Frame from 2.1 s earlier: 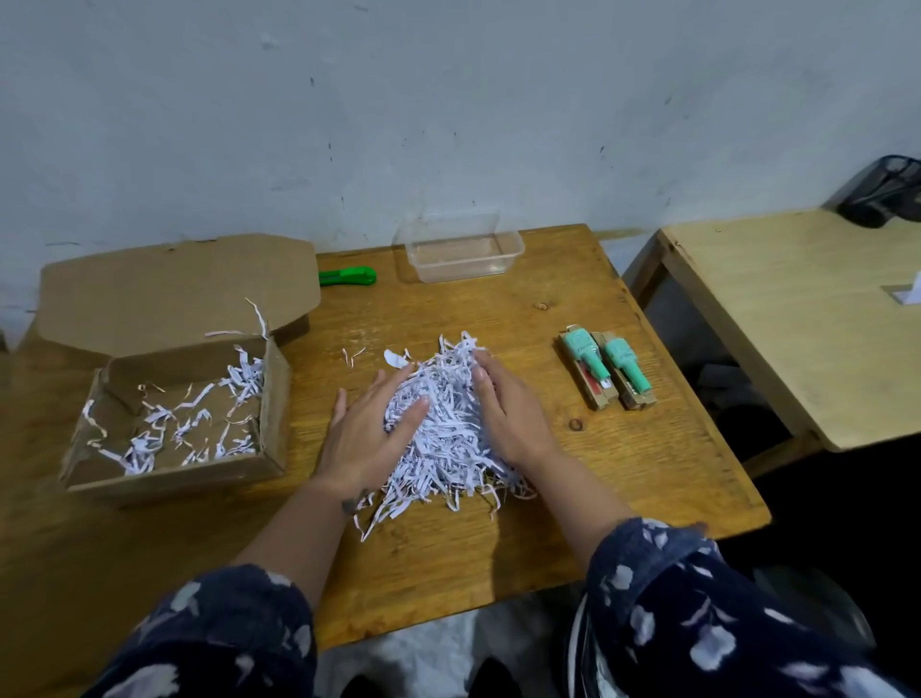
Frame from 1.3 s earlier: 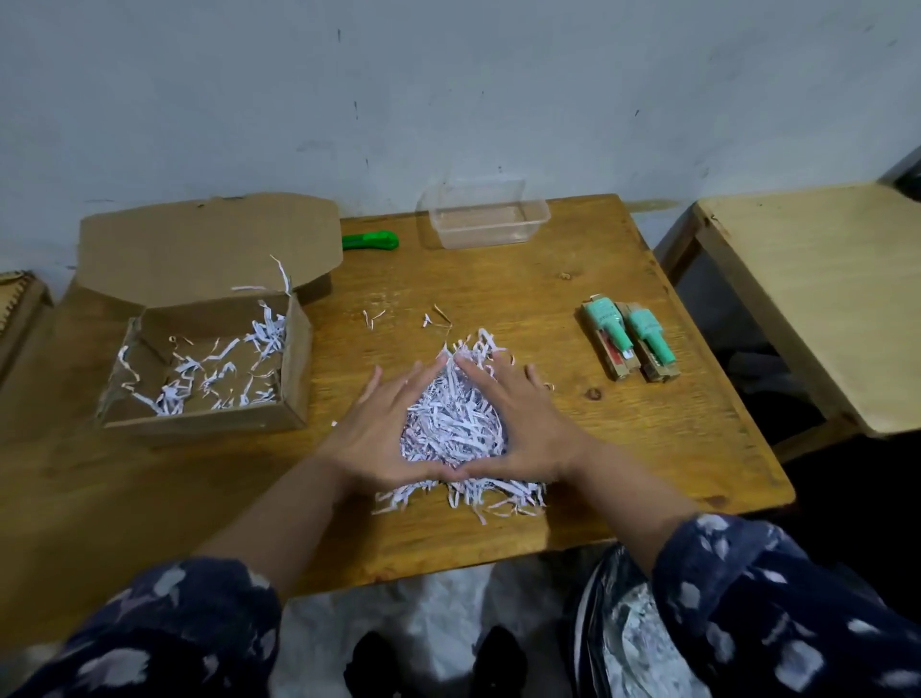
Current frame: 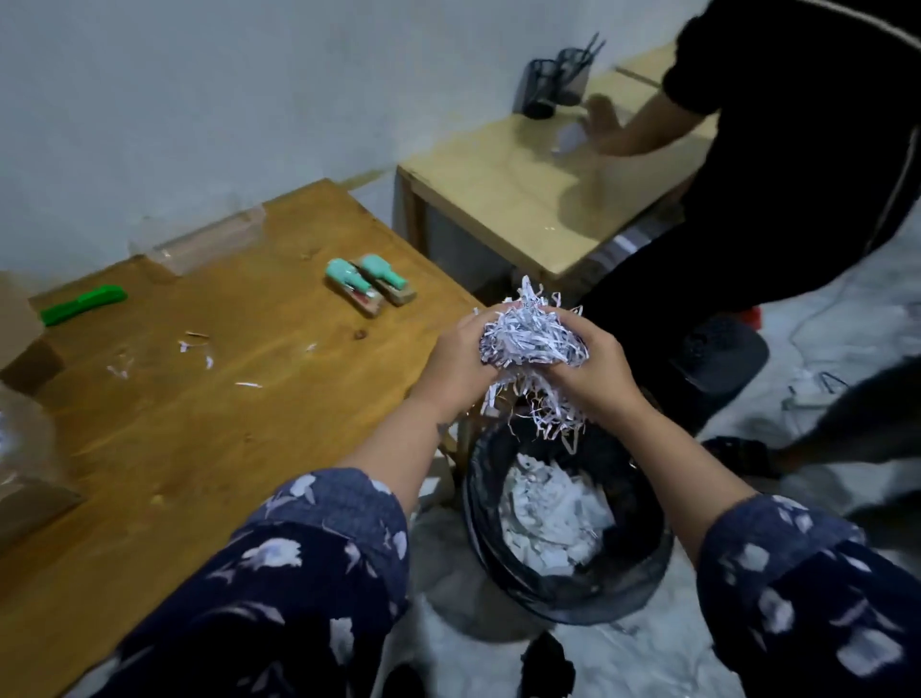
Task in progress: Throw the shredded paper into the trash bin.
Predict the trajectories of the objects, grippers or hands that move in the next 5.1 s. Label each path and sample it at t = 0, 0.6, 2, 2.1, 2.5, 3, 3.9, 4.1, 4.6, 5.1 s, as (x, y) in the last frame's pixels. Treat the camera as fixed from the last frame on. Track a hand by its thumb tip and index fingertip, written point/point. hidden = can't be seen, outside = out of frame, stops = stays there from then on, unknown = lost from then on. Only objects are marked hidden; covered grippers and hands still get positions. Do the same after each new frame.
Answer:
pile of white shredded paper: (532, 345) (561, 490) (541, 516) stops
small bunch of paper scraps: (194, 347) (194, 347) (194, 347) (194, 347) (194, 347) (209, 358) (237, 380) (255, 369) (231, 370) (267, 390)
left hand: (512, 369)/(510, 308) (560, 500)/(553, 464) (358, 436)/(359, 413) (294, 453)/(290, 423) (175, 432)/(138, 404) (169, 428)/(126, 399) (171, 431)/(132, 404) stops
right hand: (521, 359)/(530, 314) (562, 497)/(567, 473) (416, 391)/(398, 383) (368, 394)/(354, 385) (251, 381)/(276, 332) (125, 377)/(98, 367) (248, 366)/(225, 367) (296, 348)/(280, 323) (215, 379)/(193, 361) (278, 390)/(265, 393)

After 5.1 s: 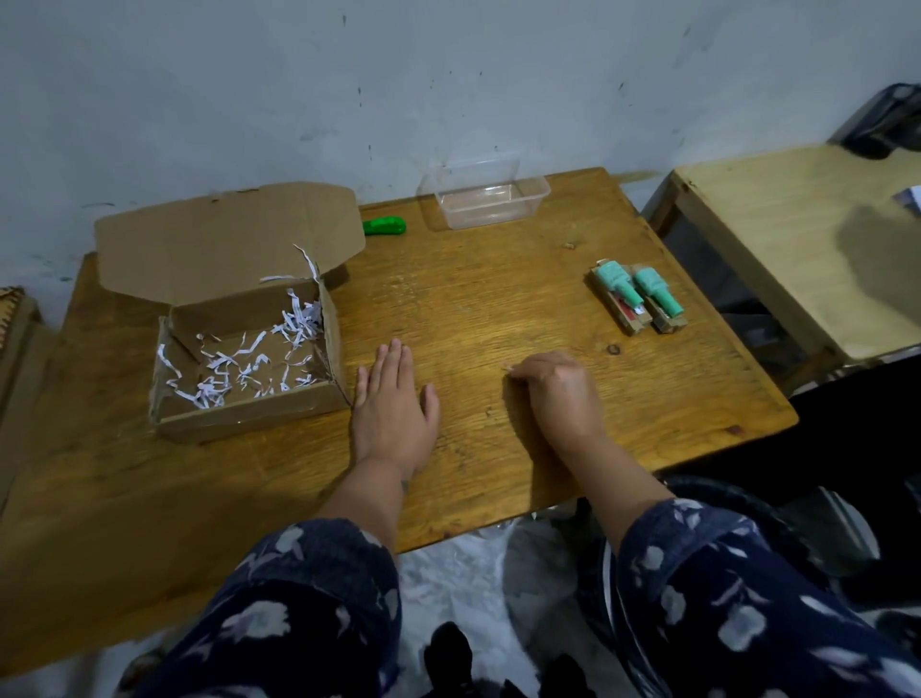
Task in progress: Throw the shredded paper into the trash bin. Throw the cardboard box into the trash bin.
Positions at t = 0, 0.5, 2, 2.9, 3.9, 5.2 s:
small bunch of paper scraps: (512, 371) (652, 393) (559, 410) (792, 464) hidden hidden
left hand: (428, 378)/(401, 338) (568, 384)/(556, 342) (539, 410)/(515, 364) (733, 436)/(733, 386) (757, 403)/(743, 358) (314, 352)/(324, 322)
right hand: (527, 377)/(511, 373) (664, 397)/(656, 390) (574, 399)/(561, 395) (813, 472)/(801, 462) (761, 586)/(748, 580) (435, 324)/(412, 332)

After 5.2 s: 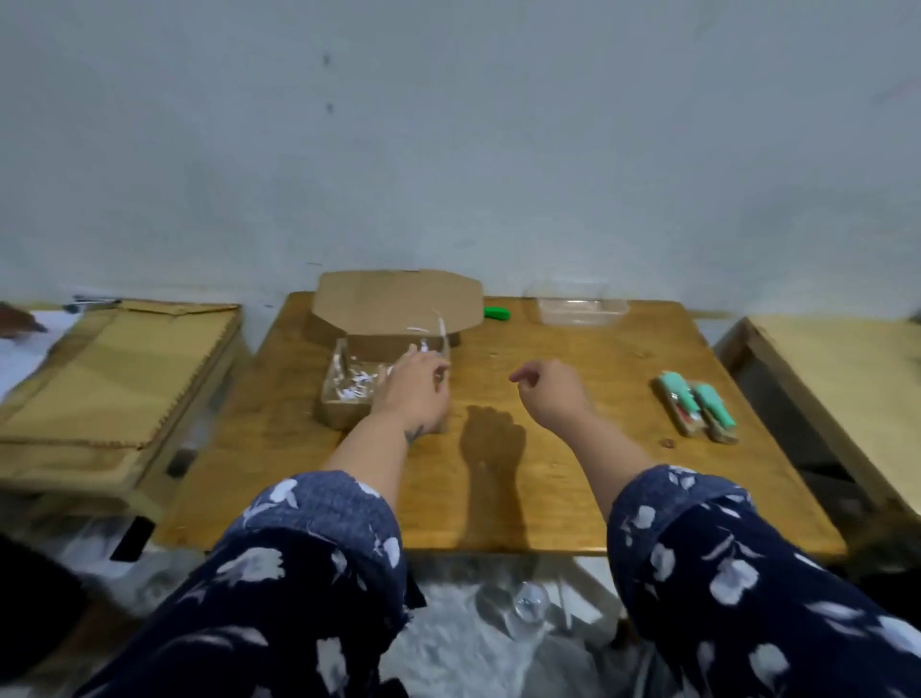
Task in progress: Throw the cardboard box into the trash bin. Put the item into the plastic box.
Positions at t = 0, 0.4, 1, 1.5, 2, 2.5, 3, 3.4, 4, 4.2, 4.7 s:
open brown cardboard box: (389, 343) (389, 343) (392, 347) (432, 346) (635, 447) outside outside outside outside stops
left hand: (442, 377)/(451, 360) (340, 344)/(319, 321) (344, 335)/(335, 307) (387, 326)/(387, 300) (575, 419)/(575, 377) (779, 640)/(789, 590) outside/(757, 697) outside outside/(765, 692) (804, 675)/(804, 662) (682, 438)/(690, 437)
right hand: (527, 378)/(508, 382) (454, 332)/(461, 332) (437, 320)/(447, 308) (485, 327)/(489, 310) (706, 450)/(722, 413) outside outside outside outside outside (779, 486)/(767, 471)

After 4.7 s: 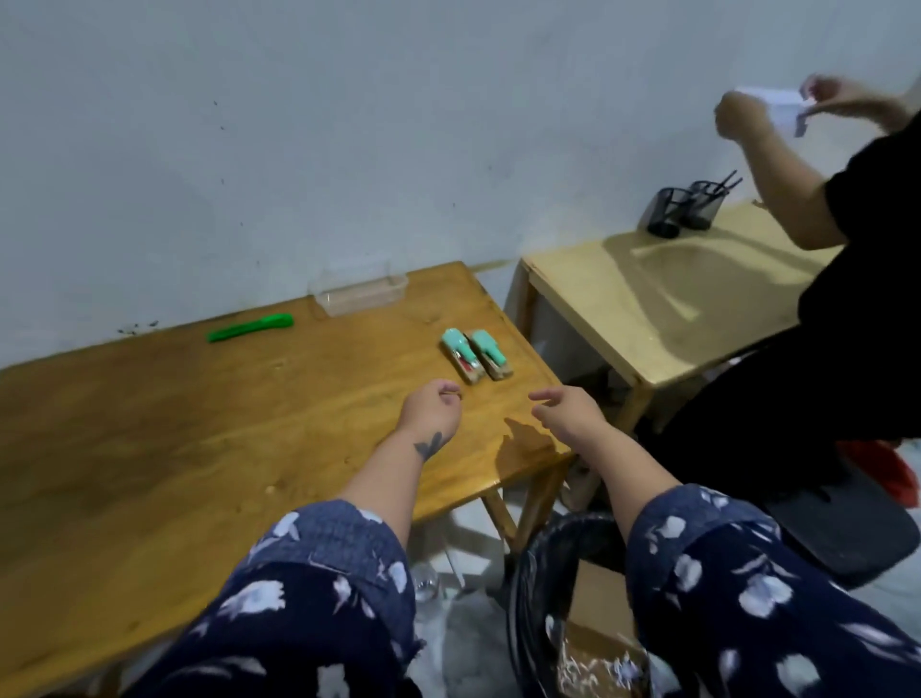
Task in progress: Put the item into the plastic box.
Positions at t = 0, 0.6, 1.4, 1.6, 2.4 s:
mint green item on cardboard pack with red label: (460, 354) (467, 359) (346, 256) (355, 273) (347, 287)
mint green item on cardboard pack: (489, 353) (488, 343) (400, 257) (387, 253) (352, 280)
left hand: (447, 392)/(460, 387) (448, 356)/(474, 328) (348, 265)/(338, 253) (349, 280)/(349, 263) (345, 292)/(312, 271)
right hand: (532, 404)/(525, 394) (488, 356)/(496, 338) (415, 262)/(411, 248) (400, 258)/(396, 243) (375, 276)/(359, 270)

